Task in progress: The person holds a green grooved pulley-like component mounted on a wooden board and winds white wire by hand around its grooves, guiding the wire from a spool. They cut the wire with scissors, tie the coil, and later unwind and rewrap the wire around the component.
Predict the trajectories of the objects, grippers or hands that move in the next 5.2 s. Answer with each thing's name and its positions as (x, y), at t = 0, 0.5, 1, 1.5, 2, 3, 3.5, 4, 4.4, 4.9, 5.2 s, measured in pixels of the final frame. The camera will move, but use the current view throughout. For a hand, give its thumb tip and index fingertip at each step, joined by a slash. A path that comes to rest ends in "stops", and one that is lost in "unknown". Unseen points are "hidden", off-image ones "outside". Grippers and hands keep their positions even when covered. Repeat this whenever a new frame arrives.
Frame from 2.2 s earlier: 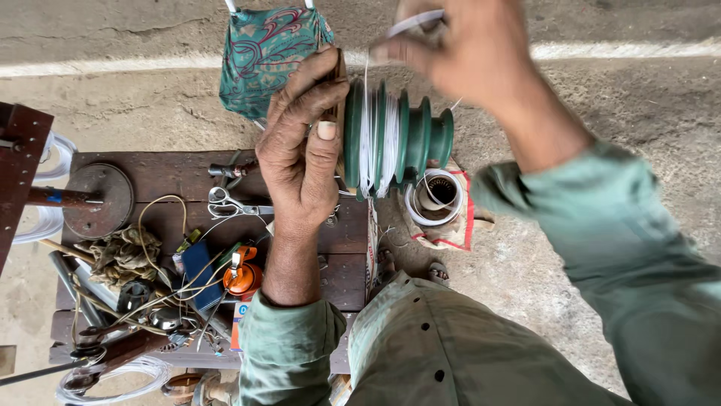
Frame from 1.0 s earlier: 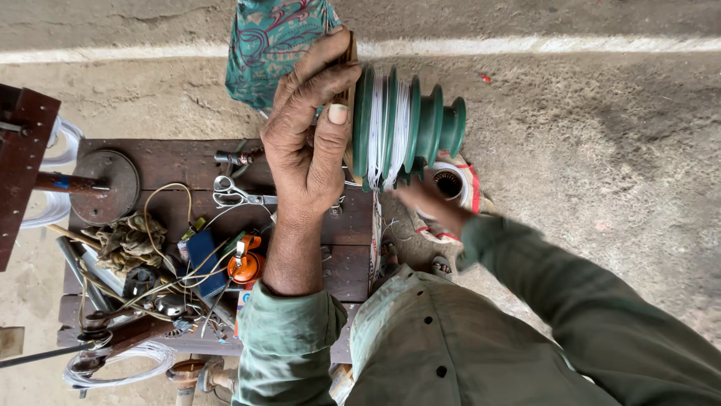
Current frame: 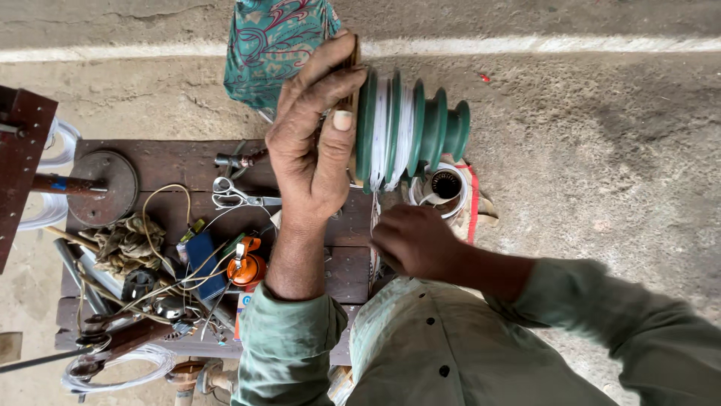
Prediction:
green grooved pulley on wooden board: (406, 130) (405, 128) (392, 134) (390, 124) (393, 124) (398, 123) (399, 125) stops
long white winding wire: (379, 147) (377, 132) (358, 136) (351, 130) (368, 119) (373, 103) (370, 142) (367, 127) (365, 139) (366, 130) (365, 143)
left hand: (348, 117)/(357, 84) (349, 106)/(358, 79) (325, 120)/(333, 90) (321, 107)/(331, 72) (331, 100)/(341, 71) (337, 105)/(347, 75) (340, 112)/(349, 80) (337, 106)/(344, 78) (336, 116)/(345, 84) (339, 110)/(346, 82) (337, 117)/(347, 86)
right hand: (380, 248)/(382, 239) (380, 88)/(387, 96) (377, 105)/(376, 104) (369, 191)/(374, 196) (391, 73)/(429, 52) (399, 12)/outside (359, 240)/(374, 237) (383, 85)/(398, 96) (364, 249)/(380, 243) (384, 138)/(388, 142) (369, 257)/(380, 248)

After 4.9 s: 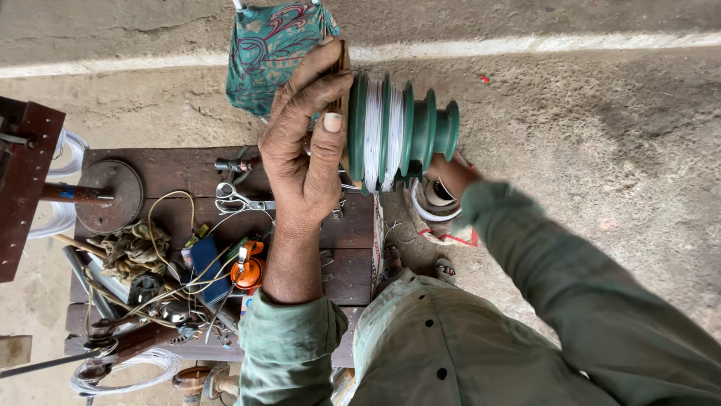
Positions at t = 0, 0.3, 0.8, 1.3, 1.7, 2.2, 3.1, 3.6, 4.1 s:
green grooved pulley on wooden board: (397, 131) (396, 132) (400, 131) (374, 132) (399, 134) stops
long white winding wire: (372, 135) (370, 146) (371, 135) (370, 139) (368, 137) (354, 140) (372, 120) (372, 148) (372, 129)
left hand: (339, 115)/(345, 88) (338, 122)/(346, 92) (340, 115)/(346, 87) (334, 121)/(342, 92) (335, 118)/(343, 92) (326, 126)/(335, 99) (335, 120)/(344, 93) stops
right hand: (390, 142)/(394, 146) (378, 259)/(387, 249) (392, 136)/(395, 145) (387, 136)/(409, 114) (394, 120)/(386, 126) (393, 163)/(401, 162) (394, 55)/(412, 40) (367, 232)/(382, 234) (398, 42)/(406, 34)

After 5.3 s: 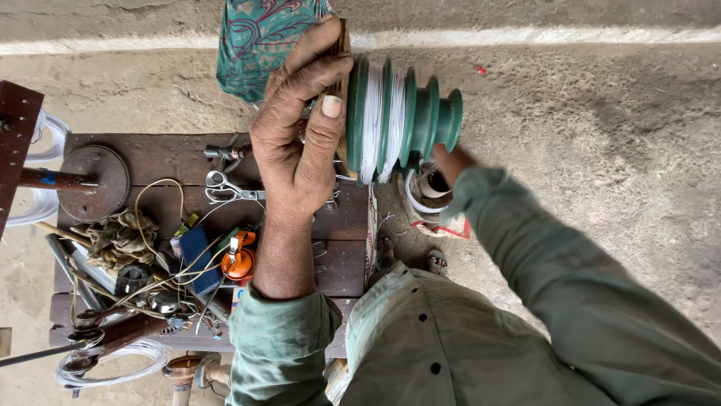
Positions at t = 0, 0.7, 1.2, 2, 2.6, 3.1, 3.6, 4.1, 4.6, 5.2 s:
long white winding wire: (371, 124) (372, 104) (373, 134) (356, 141) (359, 153) (376, 128) (378, 126) (378, 126) (380, 130) (379, 119)
right hand: (398, 118)/(397, 118) (394, 28)/(411, 21) (370, 227)/(381, 226) (377, 194)/(383, 190) (359, 245)/(370, 236) (387, 207)/(403, 198) (391, 134)/(383, 136) (396, 191)/(414, 173) (390, 177)/(400, 183) (400, 32)/(419, 35)

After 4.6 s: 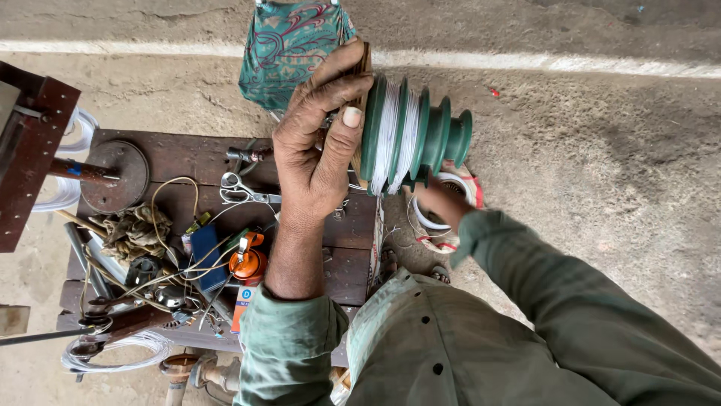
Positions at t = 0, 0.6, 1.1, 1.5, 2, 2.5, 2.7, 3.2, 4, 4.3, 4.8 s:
green grooved pulley on wooden board: (407, 129) (411, 130) (410, 130) (411, 131) (412, 129) (412, 132) (412, 132) (412, 133) (383, 128) (413, 133) (411, 130)
right hand: (391, 185)/(400, 191) (410, 49)/(427, 53) (385, 241)/(396, 233) (410, 75)/(419, 80) (386, 242)/(395, 233) (398, 143)/(403, 150) (375, 215)/(386, 223) (398, 47)/(421, 44) (394, 155)/(416, 139) (394, 127)/(408, 134) (396, 215)/(403, 206)

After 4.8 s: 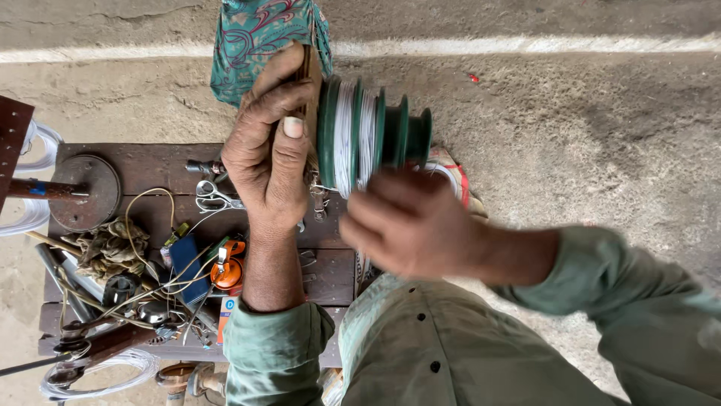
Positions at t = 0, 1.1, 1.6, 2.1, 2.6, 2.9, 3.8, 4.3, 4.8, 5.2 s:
green grooved pulley on wooden board: (367, 133) (371, 132) (373, 130) (371, 129) (371, 130) (370, 133) (335, 131) (357, 129) (362, 129) (354, 134)
long white winding wire: (344, 138) (350, 123) (357, 144) (353, 132) (355, 146) (345, 138) (344, 163) (326, 129) (347, 156) (337, 170)
left hand: (299, 121)/(309, 97) (307, 117)/(314, 93) (306, 116)/(315, 93) (305, 113)/(314, 90) (308, 116)/(314, 92) (305, 114)/(313, 91) (295, 108)/(309, 87) (286, 104)/(300, 78) (297, 123)/(310, 98) (290, 128)/(293, 107)
right hand: (366, 219)/(372, 209) (359, 56)/(392, 46) (350, 237)/(358, 234) (363, 51)/(393, 58) (355, 245)/(366, 241) (360, 80)/(390, 66) (345, 155)/(369, 121) (358, 74)/(375, 80) (366, 103)/(377, 105) (360, 113)/(369, 113)

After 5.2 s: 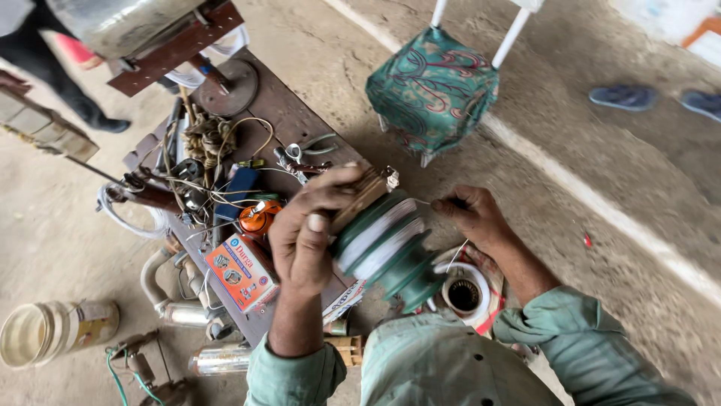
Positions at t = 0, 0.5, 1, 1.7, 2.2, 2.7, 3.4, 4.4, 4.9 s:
green grooved pulley on wooden board: (381, 242) (362, 226) (362, 231) (327, 266) (342, 275) (356, 257) (376, 269) (382, 261) (380, 270)
long white winding wire: (381, 229) (356, 197) (348, 206) (311, 275) (362, 245) (364, 244) (409, 256) (414, 230) (415, 245)
short piece of white wire: (282, 172) (282, 172) (282, 172) (282, 172) (282, 172) (282, 172) (282, 172) (282, 172) (298, 162)
left hand: (320, 219)/(346, 198) (386, 305)/(380, 293) (435, 245)/(407, 238) (375, 218)/(364, 225) (387, 219)/(372, 266) (400, 202)/(403, 219) (405, 215)/(396, 232) (407, 219)/(394, 228) (404, 216)/(390, 226)
right hand: (435, 206)/(443, 211) (428, 192)/(438, 196) (425, 196)/(435, 201) (433, 218)/(433, 221) (418, 191)/(401, 192) (392, 155)/(391, 160) (342, 181)/(345, 180) (279, 185)/(269, 181) (280, 142)/(275, 147)

